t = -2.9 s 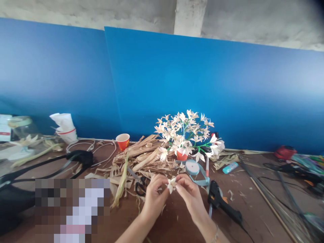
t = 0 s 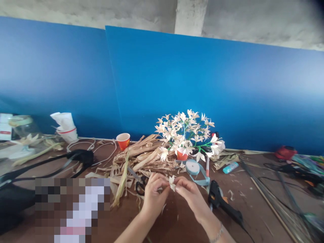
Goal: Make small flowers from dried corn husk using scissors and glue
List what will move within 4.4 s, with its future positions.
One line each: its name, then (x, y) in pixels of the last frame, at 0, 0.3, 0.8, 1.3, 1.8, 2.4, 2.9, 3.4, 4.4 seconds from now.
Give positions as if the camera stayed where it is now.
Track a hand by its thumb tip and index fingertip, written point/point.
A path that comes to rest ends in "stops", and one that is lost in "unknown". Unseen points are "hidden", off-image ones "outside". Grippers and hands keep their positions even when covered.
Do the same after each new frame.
small corn husk flower: (172, 183) (171, 182) (172, 183) (173, 184) (176, 188) (178, 193) (173, 182) stops
left hand: (168, 185)/(169, 190) (169, 184)/(169, 190) (169, 183)/(170, 189) (171, 186)/(171, 190) (176, 189)/(174, 194) (178, 193)/(176, 197) (169, 186)/(170, 190) stops
right hand: (176, 187)/(178, 194) (175, 186)/(178, 195) (172, 189)/(171, 194) (177, 185)/(180, 191) (178, 184)/(181, 190) (178, 185)/(179, 191) (177, 189)/(176, 189) (177, 189)/(175, 192) (178, 188)/(176, 188)

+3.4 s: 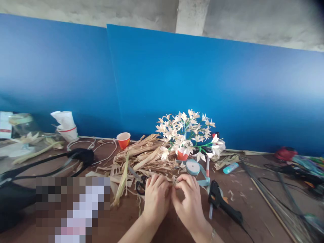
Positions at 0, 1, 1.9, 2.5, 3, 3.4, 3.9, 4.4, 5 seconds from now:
left hand: (169, 187)/(171, 191) (170, 185)/(172, 190) (172, 186)/(174, 186) (172, 186)/(175, 187) (170, 180)/(169, 184) (174, 186)/(172, 187) (175, 187)/(170, 189) (175, 188)/(170, 191) (173, 185)/(169, 188)
right hand: (177, 189)/(176, 192) (178, 188)/(177, 188) (179, 183)/(180, 187) (178, 183)/(181, 188) (186, 182)/(183, 180) (181, 182)/(180, 184) (181, 184)/(179, 186) (180, 185)/(179, 187) (176, 188)/(177, 195)

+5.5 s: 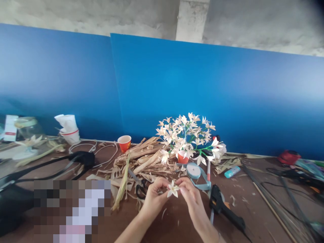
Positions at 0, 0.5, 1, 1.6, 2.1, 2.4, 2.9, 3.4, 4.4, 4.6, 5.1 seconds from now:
small corn husk flower: (173, 189) (173, 188) (174, 190) (174, 191) (175, 194) (167, 182) (148, 165) (132, 161) (147, 168) (148, 169) (150, 171)
black-handled scissors: (140, 184) (140, 184) (140, 184) (140, 184) (140, 184) (140, 184) (140, 184) (138, 187) (158, 189) stops
left hand: (174, 190)/(171, 191) (175, 192)/(174, 192) (174, 191)/(173, 194) (175, 192)/(173, 194) (176, 193)/(172, 198) (170, 185)/(167, 189) (153, 171)/(150, 175) (137, 164)/(136, 166) (152, 169)/(153, 173) (153, 170)/(153, 174) (156, 171)/(154, 176)
right hand: (180, 187)/(179, 197) (176, 191)/(176, 199) (177, 191)/(178, 200) (177, 190)/(177, 197) (178, 189)/(179, 198) (182, 182)/(180, 187) (171, 191)/(170, 199) (142, 189)/(142, 178) (155, 191)/(152, 194) (157, 190)/(154, 194) (157, 188)/(155, 194)

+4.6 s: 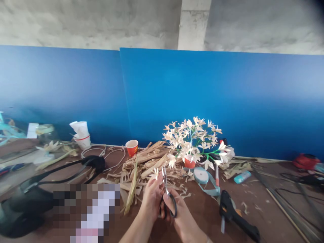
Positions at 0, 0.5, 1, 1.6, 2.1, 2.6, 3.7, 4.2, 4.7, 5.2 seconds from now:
small corn husk flower: (156, 173) (157, 175) (159, 174) (169, 183) (171, 183) (170, 184) (173, 182) (176, 183) (190, 177) (192, 183)
black-handled scissors: (168, 193) (168, 193) (168, 196) (168, 205) (169, 208) stops
long yellow-green corn husk: (133, 188) (133, 188) (133, 188) (133, 188) (133, 188) (133, 188) (133, 188) (133, 188) (133, 188) (133, 165)
left hand: (160, 174)/(161, 179) (163, 175)/(162, 180) (160, 176)/(158, 179) (167, 184)/(166, 188) (166, 183)/(165, 189) (166, 187)/(165, 190) (172, 185)/(171, 180) (172, 184)/(169, 182) (157, 172)/(158, 170) (134, 164)/(143, 164)
right hand: (165, 194)/(163, 198) (166, 193)/(163, 198) (168, 205)/(169, 198) (172, 219)/(170, 200) (179, 186)/(178, 193) (173, 191)/(174, 197) (176, 189)/(178, 195) (178, 187)/(180, 192) (195, 182)/(194, 185) (178, 200)/(175, 202)

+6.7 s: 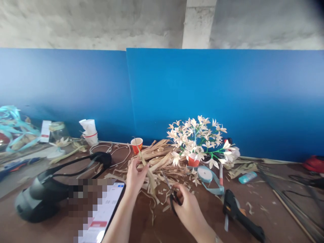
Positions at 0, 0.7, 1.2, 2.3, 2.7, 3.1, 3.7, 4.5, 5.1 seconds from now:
black-handled scissors: (172, 191) (175, 189) (179, 184) (175, 192) (177, 190) (178, 192) (181, 191) (172, 194) (182, 192)
long yellow-green corn husk: (148, 173) (159, 177) (165, 179) (165, 187) (165, 190) (164, 189) (164, 193) (161, 187) (161, 184)
left hand: (145, 165)/(142, 158) (144, 172)/(151, 168) (169, 189)/(177, 188) (169, 203)/(176, 210) (162, 183)/(161, 186) (168, 185)/(169, 185) (169, 192)/(169, 181) (170, 186)/(168, 201) (170, 192)/(166, 197)
right hand: (174, 199)/(172, 187) (172, 197)/(172, 185) (180, 185)/(174, 190) (171, 201)/(171, 199) (171, 200)/(173, 192) (170, 197)/(174, 190) (174, 195)/(178, 186) (176, 207)/(171, 193) (172, 194)/(177, 187)

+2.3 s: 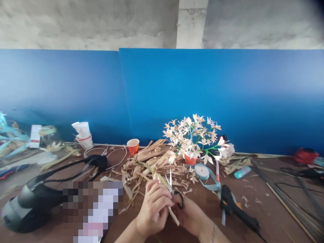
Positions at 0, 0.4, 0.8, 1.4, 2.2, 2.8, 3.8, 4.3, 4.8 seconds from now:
black-handled scissors: (172, 190) (175, 188) (176, 189) (179, 188) (170, 191) (179, 189) (171, 197) (164, 209) (165, 201)
long yellow-green corn husk: (162, 186) (163, 190) (161, 189) (162, 192) (159, 186) (159, 183) (149, 173) (142, 170) (151, 173)
left hand: (167, 202)/(174, 208) (159, 183)/(158, 186) (166, 184)/(166, 185) (166, 191)/(166, 180) (167, 185)/(165, 200) (167, 191)/(163, 197) (151, 172)/(150, 176) (142, 169)/(140, 175) (155, 175)/(154, 181)
right hand: (168, 200)/(168, 199) (169, 199)/(171, 191) (168, 197)/(171, 189) (171, 194)/(175, 185) (174, 205)/(168, 192) (169, 193)/(174, 186) (164, 199)/(167, 199) (156, 214)/(161, 212) (158, 206)/(162, 208)

